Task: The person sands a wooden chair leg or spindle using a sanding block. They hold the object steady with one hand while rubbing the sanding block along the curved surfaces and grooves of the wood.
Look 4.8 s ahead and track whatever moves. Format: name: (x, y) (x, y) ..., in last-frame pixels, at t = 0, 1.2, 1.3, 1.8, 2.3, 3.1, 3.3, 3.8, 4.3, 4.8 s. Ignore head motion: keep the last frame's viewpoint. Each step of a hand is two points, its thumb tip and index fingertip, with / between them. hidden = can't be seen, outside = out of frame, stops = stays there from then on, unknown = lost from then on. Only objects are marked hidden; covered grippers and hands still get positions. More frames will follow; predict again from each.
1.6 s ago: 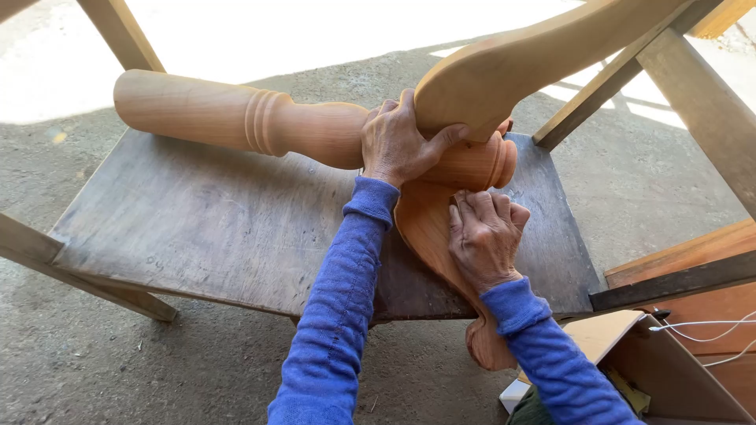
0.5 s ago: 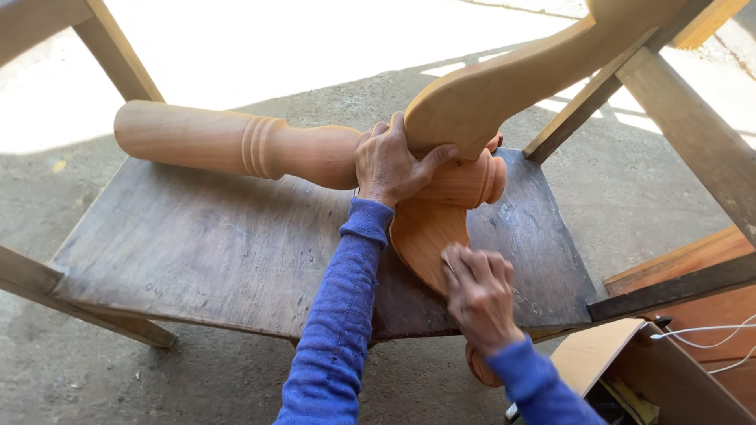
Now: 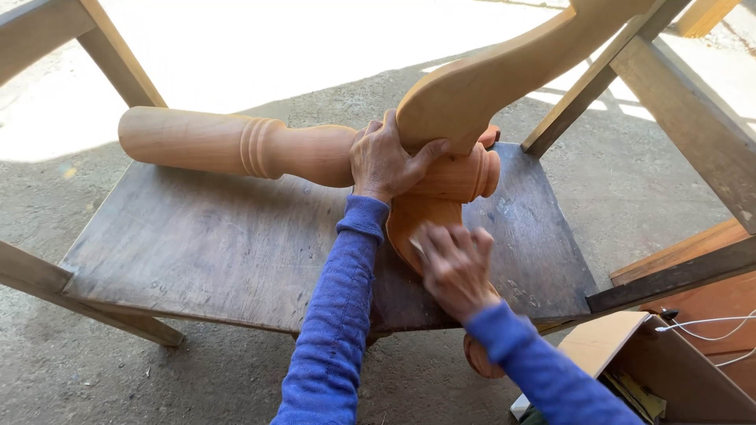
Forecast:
wooden three-legged pedestal base: (433, 171) (428, 168) (427, 166) (427, 166) (411, 169) (414, 162) (429, 162) (411, 158) (407, 161) (410, 165)
folded piece of sandpaper: (419, 243) (535, 348) (562, 340) (533, 312) (548, 341) (523, 334) (525, 340) (503, 290) (506, 286) hidden
left hand: (448, 144)/(401, 121) (443, 150)/(409, 122) (437, 148)/(404, 104) (553, 307)/(549, 291) (551, 356)/(542, 324) (533, 349)/(518, 317) (538, 355)/(528, 326) (514, 307)/(510, 279) (533, 315)/(553, 273) (575, 321)/(545, 276)
right hand: (425, 251)/(421, 232) (551, 349)/(545, 336) (590, 327)/(567, 331) (550, 301)/(532, 313) (501, 326)/(481, 325) (516, 309)/(479, 308) (527, 308)/(493, 319) (517, 310)/(478, 304) stops

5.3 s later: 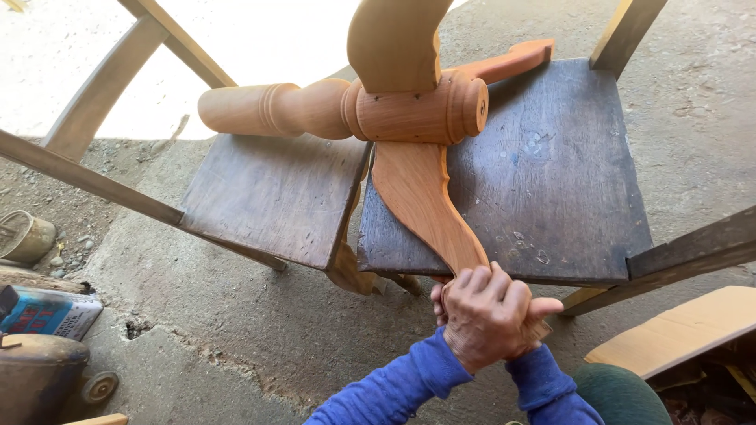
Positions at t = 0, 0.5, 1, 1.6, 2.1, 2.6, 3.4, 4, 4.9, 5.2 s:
wooden three-legged pedestal base: (404, 117) (402, 115) (401, 120) (403, 117) (395, 99) (393, 111) (395, 109) (400, 117) (400, 110) (402, 111)
left hand: (561, 308)/(507, 303) (495, 196)/(462, 210) (513, 226)/(476, 247) (548, 317)/(500, 309) (511, 259)/(502, 263) (500, 195)/(465, 212) (512, 185)/(475, 208) (533, 224)/(496, 240) (538, 267)/(495, 284) (488, 183)/(457, 208)
right hand: (487, 276)/(439, 292) (497, 260)/(452, 260) (499, 263)/(459, 254) (504, 269)/(450, 279) (501, 255)/(455, 253) (497, 256)/(448, 256) (515, 256)/(448, 257) (517, 264)/(458, 258) (517, 261)/(463, 258) (502, 254)/(451, 254)

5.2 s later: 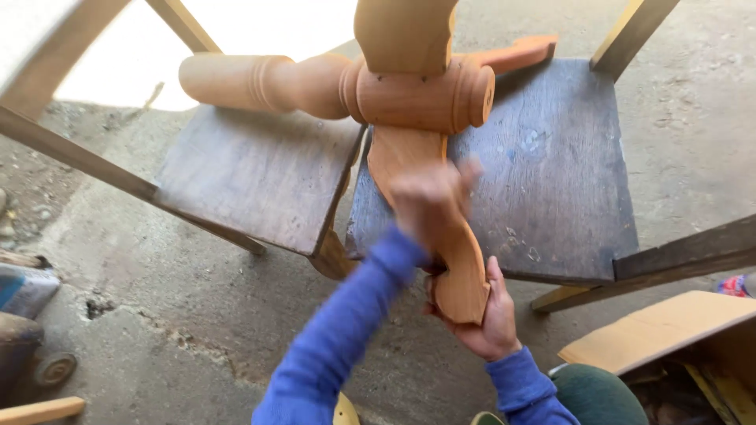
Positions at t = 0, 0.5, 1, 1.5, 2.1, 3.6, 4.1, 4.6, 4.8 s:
left hand: (494, 185)/(458, 210) (474, 185)/(444, 212) (412, 151)/(402, 180) (447, 180)/(422, 210) (481, 205)/(441, 218) (388, 129)/(383, 145) (409, 156)/(402, 167) (443, 183)/(416, 202) (421, 153)/(398, 173)
right hand: (495, 258)/(443, 255) (490, 266)/(453, 259) (486, 259)/(441, 256) (491, 263)/(445, 258) (496, 262)/(449, 256) (490, 261)/(441, 275) (488, 259)/(440, 267) (490, 260)/(444, 257) (491, 258)/(443, 267)

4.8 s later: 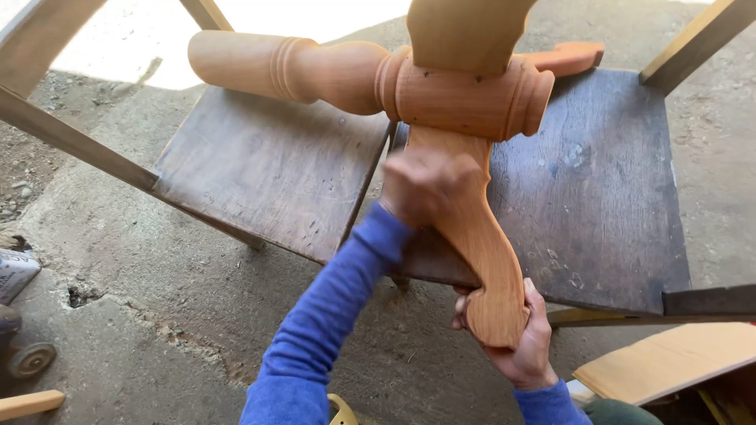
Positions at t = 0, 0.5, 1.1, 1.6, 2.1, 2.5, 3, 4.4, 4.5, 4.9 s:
left hand: (471, 161)/(439, 180) (463, 127)/(436, 148) (494, 161)/(471, 172) (556, 237)/(502, 240) (570, 235)/(530, 240) (521, 144)/(479, 174) (593, 315)/(536, 309) (583, 255)/(524, 260) (536, 175)/(497, 202) (490, 112)/(458, 140)
right hand: (532, 281)/(475, 285) (534, 276)/(478, 285) (534, 281)/(479, 273) (535, 282)/(482, 273) (541, 286)/(490, 272) (533, 307)/(494, 280) (550, 304)/(520, 315) (540, 284)/(484, 274) (542, 287)/(476, 280) (535, 286)/(484, 272)

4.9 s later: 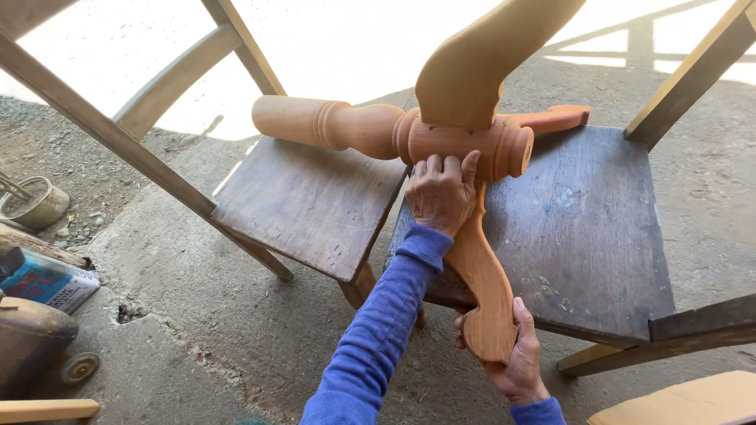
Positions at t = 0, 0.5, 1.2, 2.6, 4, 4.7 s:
folded piece of sandpaper: hidden (449, 204) (473, 230) (507, 252) (504, 249) hidden
left hand: (477, 154)/(453, 175) (456, 213)/(442, 198) (483, 238)/(465, 208) (496, 270)/(497, 266) (502, 260)/(491, 256) (467, 229)/(469, 213)
right hand: (521, 302)/(480, 291) (519, 301)/(476, 287) (514, 301)/(462, 296) (546, 309)/(461, 305) (516, 302)/(464, 298) (513, 301)/(460, 305)

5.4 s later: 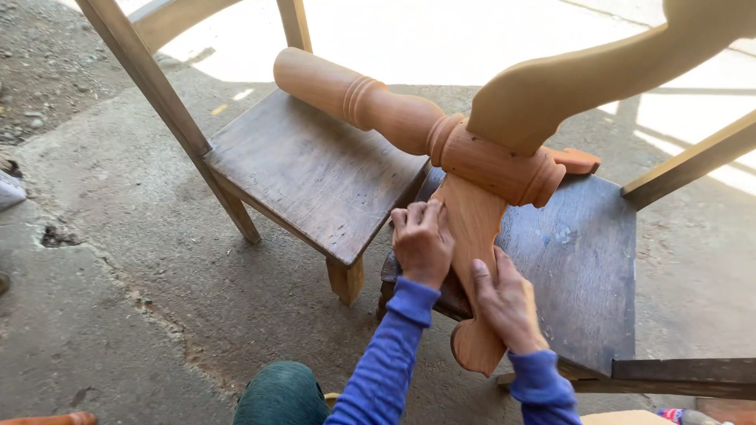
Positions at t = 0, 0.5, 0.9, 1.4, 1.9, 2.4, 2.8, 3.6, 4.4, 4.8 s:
wooden three-legged pedestal base: (488, 165) (479, 160) (480, 163) (476, 164) (482, 179) (497, 125) (496, 105) (504, 125) (514, 161) (511, 157)
folded piece of sandpaper: hidden hidden (395, 188) (386, 176) (381, 164) (376, 148) (383, 145) (398, 137) (404, 146) hidden
left hand: (443, 211)/(435, 202) (427, 238)/(429, 221) (399, 190)/(400, 189) (391, 174)/(406, 184) (371, 154)/(394, 149) (379, 124)/(408, 133) (392, 108)/(421, 120) (412, 101)/(424, 118) (428, 140)/(409, 157) (528, 78)/(535, 48)
right hand: (481, 262)/(498, 246) (441, 277)/(491, 242) (444, 280)/(491, 243) (434, 298)/(480, 254) (446, 355)/(509, 292) (662, 262)/(614, 218) outside/(649, 132) outside outside outside

